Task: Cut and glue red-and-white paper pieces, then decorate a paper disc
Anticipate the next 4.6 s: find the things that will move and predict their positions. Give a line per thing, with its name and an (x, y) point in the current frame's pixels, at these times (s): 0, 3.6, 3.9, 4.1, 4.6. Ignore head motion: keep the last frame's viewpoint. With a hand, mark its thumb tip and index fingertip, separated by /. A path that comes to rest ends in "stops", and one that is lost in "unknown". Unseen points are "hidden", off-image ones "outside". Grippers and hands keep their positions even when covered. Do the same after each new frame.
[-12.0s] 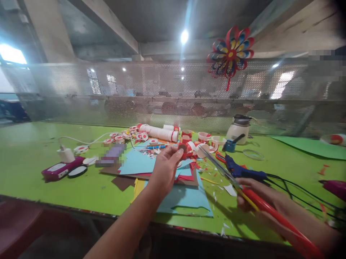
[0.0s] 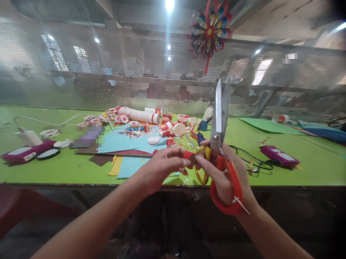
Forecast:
large scissors with red and yellow handles: (218, 146) (202, 183) (202, 186) (202, 187) (206, 188)
small red and brown paper piece: (190, 158) (171, 145) stops
left hand: (194, 163)/(198, 164) (174, 149)/(169, 153) stops
right hand: (198, 158)/(202, 146) (213, 199)/(193, 183) unknown

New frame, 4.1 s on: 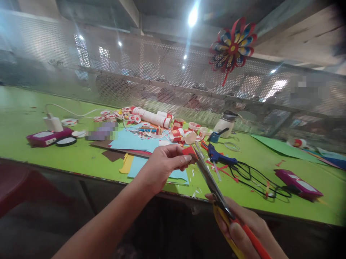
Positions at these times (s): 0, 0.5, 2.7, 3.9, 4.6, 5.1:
large scissors with red and yellow handles: (222, 204) (223, 205) hidden hidden (229, 173) (227, 165)
small red and brown paper piece: (189, 153) (190, 154) (185, 163) (189, 169) (209, 183) (205, 179)
left hand: (193, 159)/(187, 162) (194, 158)/(190, 162) (187, 168)/(183, 169) (190, 176)/(185, 177) (210, 193)/(208, 194) (196, 186)/(206, 187)
right hand: (228, 226)/(206, 198) (222, 222)/(207, 198) unknown

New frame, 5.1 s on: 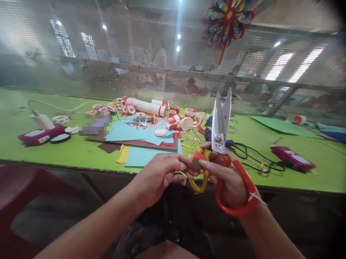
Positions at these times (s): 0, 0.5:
left hand: (187, 167)/(198, 168) (199, 163)/(196, 165)

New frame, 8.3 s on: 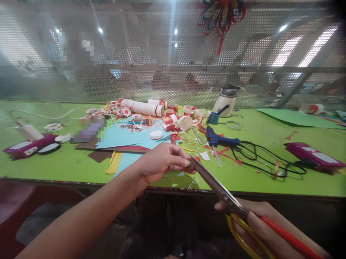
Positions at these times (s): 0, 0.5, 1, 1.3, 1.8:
right hand: (241, 211)/(216, 212) (230, 209)/(213, 210) (236, 206)/(215, 210) (233, 207)/(215, 211) (233, 208)/(214, 212)

